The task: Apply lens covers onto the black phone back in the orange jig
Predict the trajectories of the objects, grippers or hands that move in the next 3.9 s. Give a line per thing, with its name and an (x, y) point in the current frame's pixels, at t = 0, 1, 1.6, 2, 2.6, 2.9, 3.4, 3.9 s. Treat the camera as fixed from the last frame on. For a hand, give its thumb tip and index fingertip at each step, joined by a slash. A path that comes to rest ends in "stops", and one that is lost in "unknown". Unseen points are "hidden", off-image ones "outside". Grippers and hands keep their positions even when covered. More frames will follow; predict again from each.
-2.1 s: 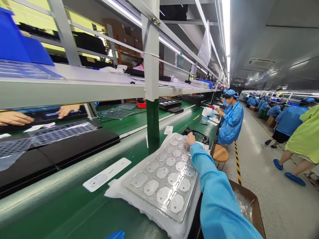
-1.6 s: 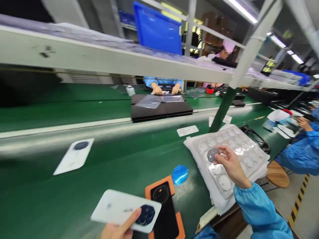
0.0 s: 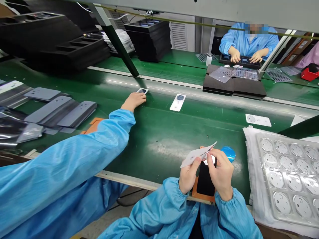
white phone back cover: (198, 154) (193, 146) (210, 173) (210, 172) (208, 173) (208, 173) (215, 174) (230, 168)
left hand: (199, 157)/(204, 153) (192, 147)/(193, 143) (205, 171)/(212, 165) (202, 167)/(209, 162) (201, 170)/(207, 162) (202, 172)/(207, 165) (202, 170)/(204, 152) (222, 174)/(226, 173)
right hand: (211, 155)/(208, 154) (230, 156)/(230, 160) (220, 173)/(213, 163) (219, 170)/(212, 161) (217, 174)/(211, 160) (219, 180)/(212, 164) (223, 176)/(215, 167) (233, 165)/(219, 162)

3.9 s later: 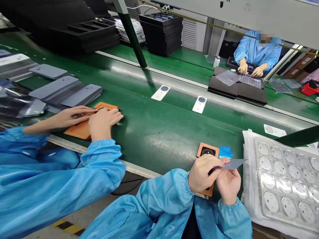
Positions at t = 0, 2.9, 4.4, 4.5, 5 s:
white phone back cover: (227, 165) (256, 121) stops
white phone back cover: (200, 104) (185, 141) (187, 133) (187, 133) (202, 147)
round white lens cover: hidden outside (207, 154) (207, 154) (210, 152)
left hand: (221, 168)/(224, 168) (184, 139)/(186, 135) (189, 137)/(191, 140) (193, 139)/(193, 140) (202, 151)/(207, 148)
right hand: (230, 164)/(217, 159) (318, 162)/(316, 161) (205, 162)/(205, 156) (207, 161)/(206, 158) (211, 148)/(210, 148)

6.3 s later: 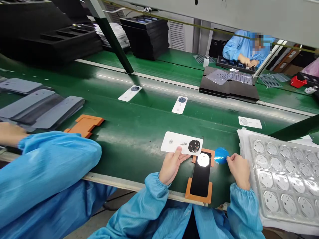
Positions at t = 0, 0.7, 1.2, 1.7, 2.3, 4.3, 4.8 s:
white phone back cover: (182, 144) (204, 173) (202, 174) (202, 175) (218, 167) (244, 119) (244, 119)
white phone back cover: (180, 105) (180, 105) (180, 105) (180, 105) (180, 105) (203, 108) (203, 120)
left hand: (181, 146)/(186, 143) (197, 170)/(205, 165) (197, 169)/(200, 165) (196, 173)/(199, 166) (202, 174)/(199, 150) (206, 114)/(202, 107) unknown
right hand: (231, 158)/(232, 164) (215, 175)/(207, 166) (213, 173)/(204, 162) (212, 177)/(205, 164) (220, 173)/(217, 167) (318, 166)/(318, 167) unknown

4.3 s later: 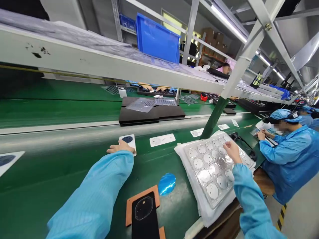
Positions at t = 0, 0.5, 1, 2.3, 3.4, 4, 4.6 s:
white phone back cover: (128, 144) (128, 160) (128, 184) (94, 220) (116, 206) (136, 232) (142, 229)
round white lens cover: hidden hidden (206, 165) (134, 217) (134, 217) hidden hidden
round blue film: (166, 184) (166, 184) (166, 184) (166, 184) (157, 187) (167, 185) (167, 185)

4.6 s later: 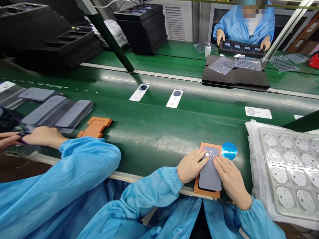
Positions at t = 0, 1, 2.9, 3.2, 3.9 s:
white phone back cover: (210, 169) (210, 170) (239, 107) stops
white phone back cover: (174, 99) (174, 99) (193, 99) (193, 104) (193, 117)
clear plastic tray: (292, 169) (292, 169) (292, 169) (288, 165) outside
left hand: (203, 164)/(209, 159) (201, 170)/(209, 154) (195, 106)/(185, 95) unknown
right hand: (219, 169)/(213, 159) (220, 172)/(211, 162) (301, 213)/(292, 199) outside outside

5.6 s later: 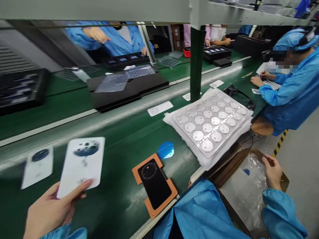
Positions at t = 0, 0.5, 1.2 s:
white phone back cover: hidden (73, 209) (61, 223)
round white lens cover: (207, 145) (215, 142) (164, 163)
right hand: (262, 157)/(264, 157) (209, 149)/(209, 140) (147, 180)/(139, 182)

